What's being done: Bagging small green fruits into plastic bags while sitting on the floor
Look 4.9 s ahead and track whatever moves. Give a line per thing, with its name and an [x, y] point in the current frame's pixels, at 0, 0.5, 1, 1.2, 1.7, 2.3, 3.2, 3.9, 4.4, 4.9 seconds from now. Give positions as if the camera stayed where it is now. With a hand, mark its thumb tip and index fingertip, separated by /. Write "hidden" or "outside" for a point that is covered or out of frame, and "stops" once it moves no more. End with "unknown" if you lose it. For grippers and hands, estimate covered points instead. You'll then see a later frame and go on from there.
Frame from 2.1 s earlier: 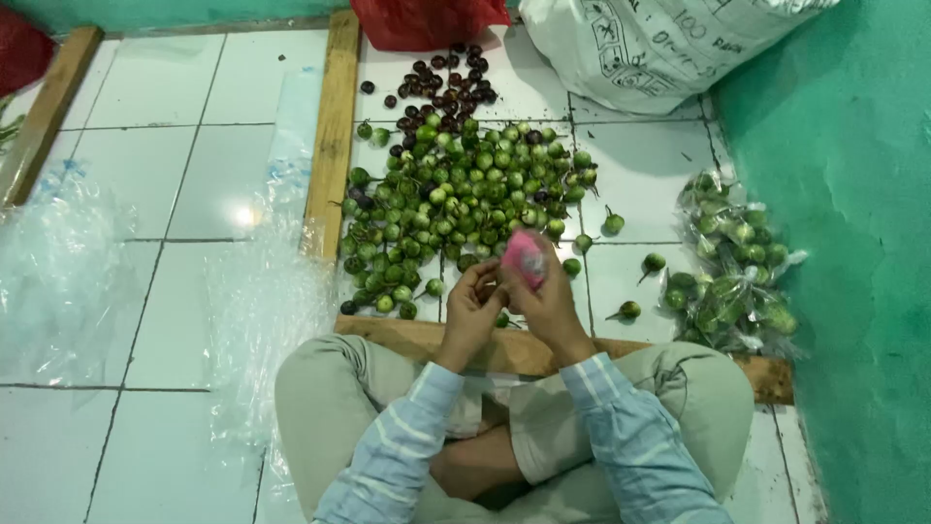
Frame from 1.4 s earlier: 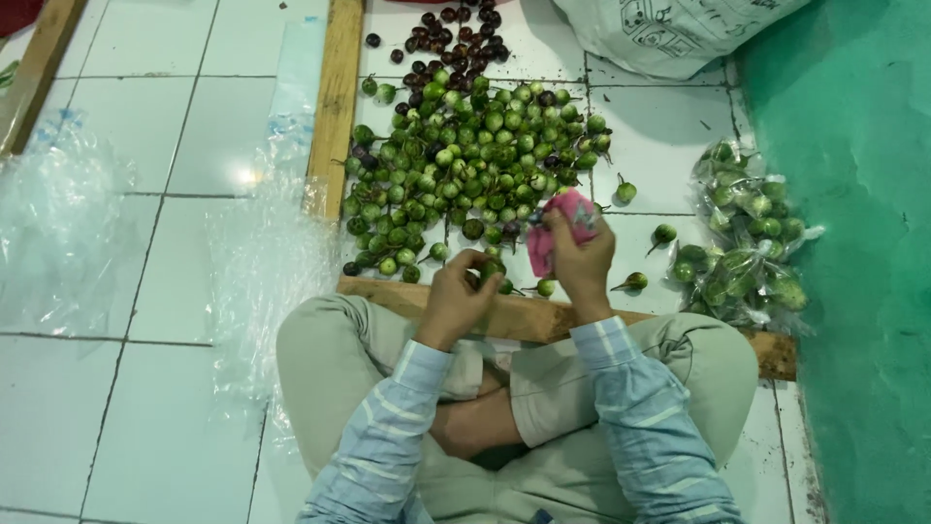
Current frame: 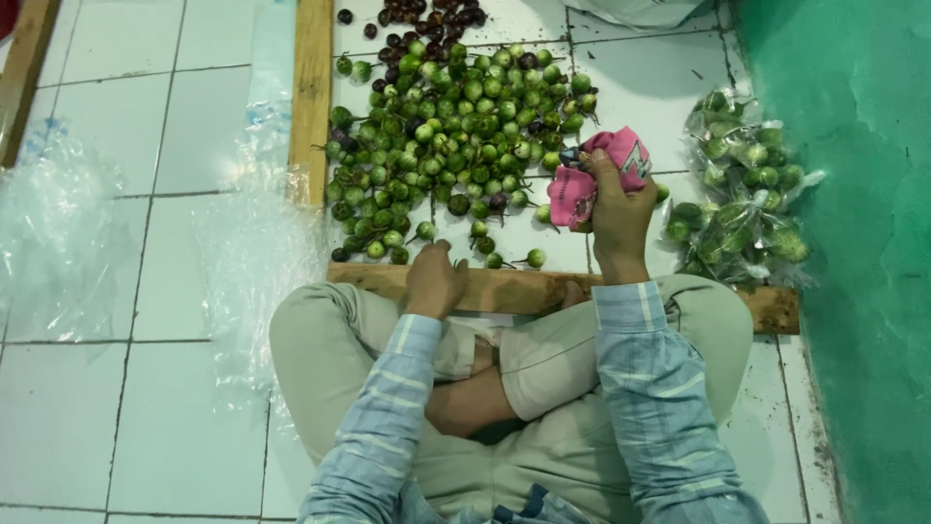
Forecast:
pink patterned cloth: [599, 172] [597, 163] [602, 158] [605, 149] [488, 201] [494, 191] [479, 208] [481, 209] [526, 170] [494, 212]
small round green fruit: [541, 214] [541, 201] [541, 191] [541, 187] [513, 191] [468, 197] hidden hidden [458, 204] [460, 203]
left hand: [463, 263]/[447, 252] [537, 245]/[533, 230] [545, 222]/[550, 206] [542, 203]/[538, 189] [484, 209]/[487, 208] [466, 208]/[473, 215] [469, 212]/[472, 205] [466, 208]/[471, 196] [449, 203]/[463, 198] [486, 236]/[471, 184]
right hand: [588, 156]/[592, 151] [587, 151]/[593, 147] [585, 143]/[593, 140] [632, 120]/[608, 129] [471, 206]/[478, 181] [502, 183]/[492, 167] [467, 200]/[468, 191] [473, 200]/[471, 218] [563, 129]/[520, 140] [472, 211]/[486, 216]

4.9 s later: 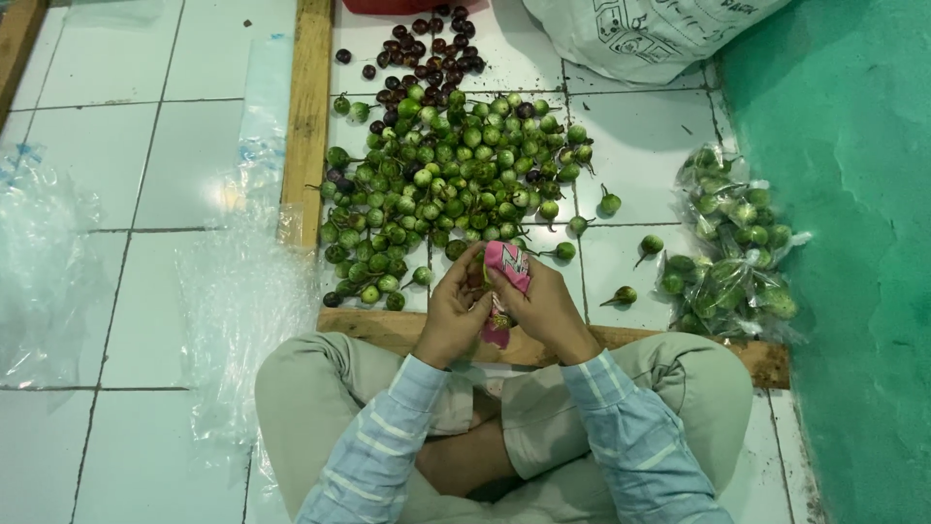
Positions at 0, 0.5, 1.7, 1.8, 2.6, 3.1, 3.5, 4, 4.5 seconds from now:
pink patterned cloth: [505, 271] [555, 236] [524, 253] [544, 236] [535, 245] [500, 277] [525, 256] [514, 248] [517, 256]
small round green fruit: [479, 272] [480, 263] [495, 286] [495, 290] [473, 268] [483, 287] [490, 301] [478, 315] hidden
left hand: [494, 292]/[480, 239] [470, 262]/[474, 260] [492, 299]/[476, 243] [489, 297]/[485, 263] [464, 264]/[471, 253] [469, 277]/[477, 271] [489, 288]/[490, 272] [494, 324]/[483, 308] [486, 341]/[463, 312]
right hand: [483, 270]/[496, 273] [530, 248]/[540, 228] [490, 263]/[496, 263] [517, 248]/[523, 247] [515, 261]/[507, 259] [467, 289]/[479, 289] [492, 269]/[502, 276] [501, 263]/[542, 247] [477, 325]/[484, 315]

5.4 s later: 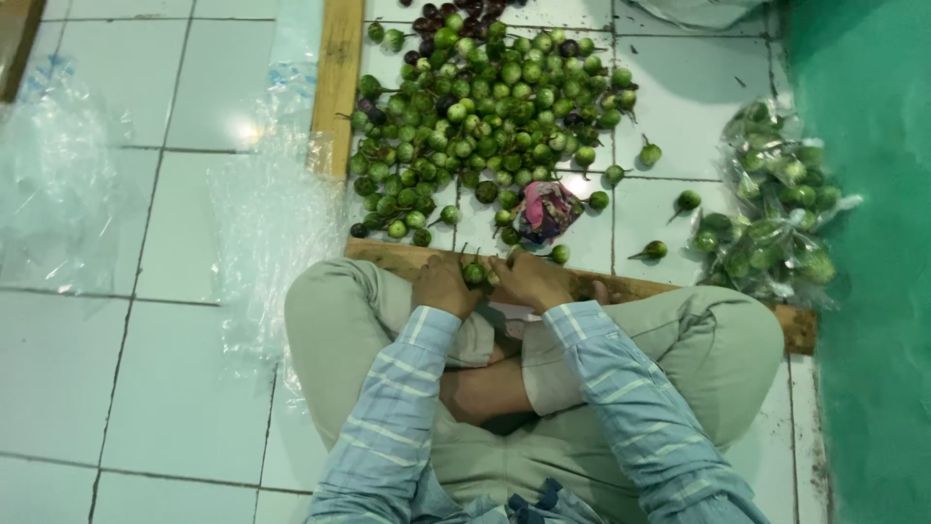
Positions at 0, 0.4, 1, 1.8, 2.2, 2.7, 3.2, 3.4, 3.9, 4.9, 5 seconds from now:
small round green fruit: hidden [498, 274] [498, 274] [498, 274] [498, 274] [498, 274] [498, 274] [498, 274] [498, 274] [504, 234] [505, 228]
small clear plastic bag: hidden hidden [316, 241] [333, 203] [477, 207] [511, 196] [505, 189] [501, 198] [501, 201] [487, 187] [486, 187]
left hand: [477, 291]/[455, 264] [440, 272]/[420, 251] [295, 256]/[293, 244] [306, 187]/[315, 183] [477, 177]/[482, 171] [491, 181]/[498, 178] [510, 194]/[494, 175] [461, 171]/[466, 174] [484, 194]/[492, 183] [460, 181]/[460, 171] [463, 178]/[464, 167]
right hand: [489, 260]/[508, 273] [485, 254]/[504, 257] [333, 247]/[335, 240] [350, 199]/[351, 200] [482, 202]/[494, 204] [524, 201]/[522, 194] [504, 190]/[517, 194] [522, 200]/[523, 184] [521, 197]/[516, 190] [497, 254]/[506, 252] [507, 225]/[500, 230]

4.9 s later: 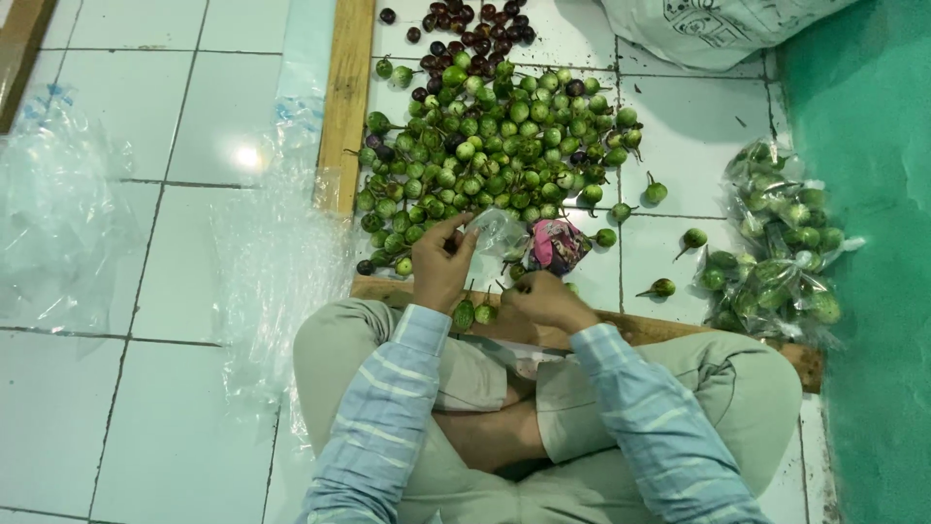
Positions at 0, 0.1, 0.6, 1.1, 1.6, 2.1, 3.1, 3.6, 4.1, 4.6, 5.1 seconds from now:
small round green fruit: [484, 313] [484, 313] [484, 313] [484, 313] [485, 314] [512, 290] [513, 246] hidden hidden hidden hidden
small round green fruit: [514, 281] [515, 275] [526, 237] [516, 237] hidden hidden hidden hidden hidden hidden hidden
small oval green fruit: [463, 314] [463, 314] [463, 314] [463, 314] [463, 314] [463, 314] [463, 314] [463, 314] [489, 315] [516, 249] hidden
small clear plastic bag: [498, 236] [497, 237] [517, 234] [518, 241] [505, 246] [507, 246] [510, 248] [485, 242] [486, 245] [516, 242] [517, 254]
left hand: [471, 230]/[470, 220] [474, 228]/[475, 217] [506, 236]/[512, 229] [498, 227]/[508, 218] [478, 225]/[488, 219] [480, 226]/[488, 220] [500, 234]/[508, 228] [458, 224]/[467, 219] [464, 225]/[469, 221] [499, 235]/[508, 230] [505, 248]/[514, 237]
right hand: [506, 299]/[513, 294] [519, 276]/[510, 277] [515, 238]/[520, 236] [536, 222]/[541, 248] [478, 326]/[495, 301] [517, 296]/[497, 279] [509, 253]/[516, 235] [503, 291]/[501, 283] [485, 331]/[487, 305] [508, 261]/[521, 219] [532, 248]/[538, 251]

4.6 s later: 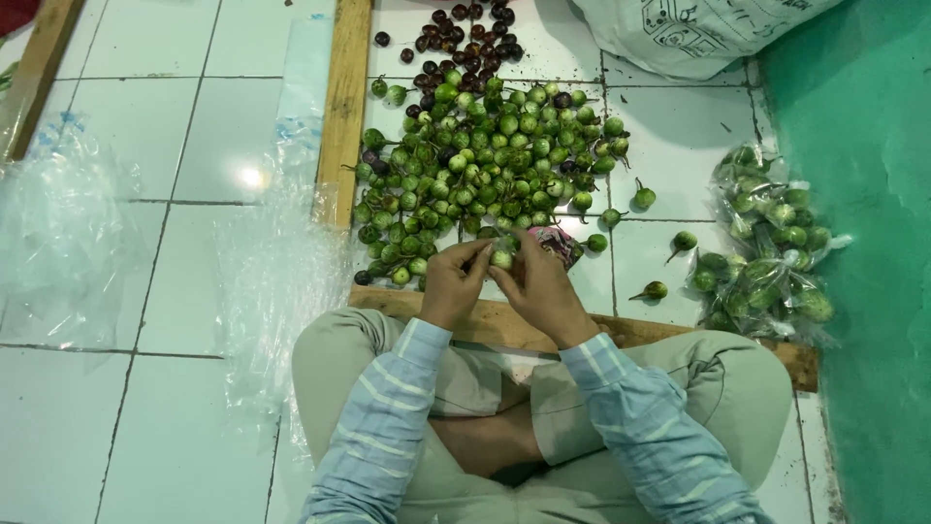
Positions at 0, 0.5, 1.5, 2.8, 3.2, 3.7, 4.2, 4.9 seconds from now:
small clear plastic bag: [502, 252] [504, 264] [514, 258] [574, 259] [556, 265] [507, 310] [669, 224] [506, 275]
left hand: [486, 246]/[494, 241] [491, 258]/[500, 247] [523, 274]/[540, 268] [531, 278]/[557, 278] [519, 282]/[538, 280] [494, 316]/[494, 319] [617, 260]/[627, 243] [497, 274]/[501, 257]
right hand: [494, 271]/[506, 230] [519, 258]/[525, 261] [517, 255]/[518, 245] [609, 216]/[624, 185] [641, 215]/[648, 206] [519, 300]/[511, 320] [577, 258]/[578, 275] [511, 276]/[504, 260]

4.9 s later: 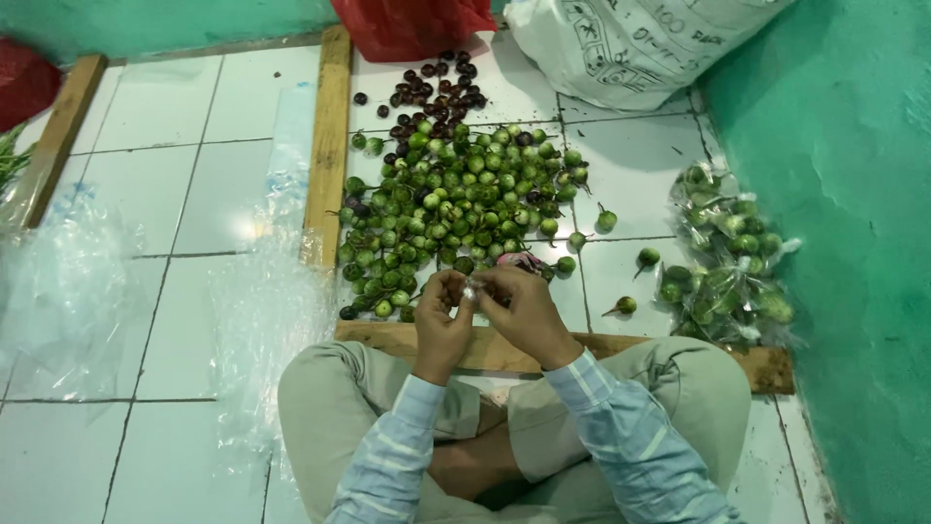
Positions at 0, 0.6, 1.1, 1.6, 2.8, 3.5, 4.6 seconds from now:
small clear plastic bag: [471, 293] [466, 290] [459, 298] [465, 283] [707, 271] [750, 288] [731, 295]
left hand: [464, 293]/[466, 276] [470, 286]/[470, 281] [461, 289]/[457, 299] [466, 278]/[473, 291] [684, 291]/[674, 263] [720, 290]/[725, 269] [521, 289]/[518, 267]
right hand: [473, 291]/[466, 278] [476, 291]/[474, 269] [467, 300]/[471, 277] [472, 283]/[465, 278] [701, 285]/[720, 263] [758, 276]/[798, 268] [547, 287]/[544, 272]

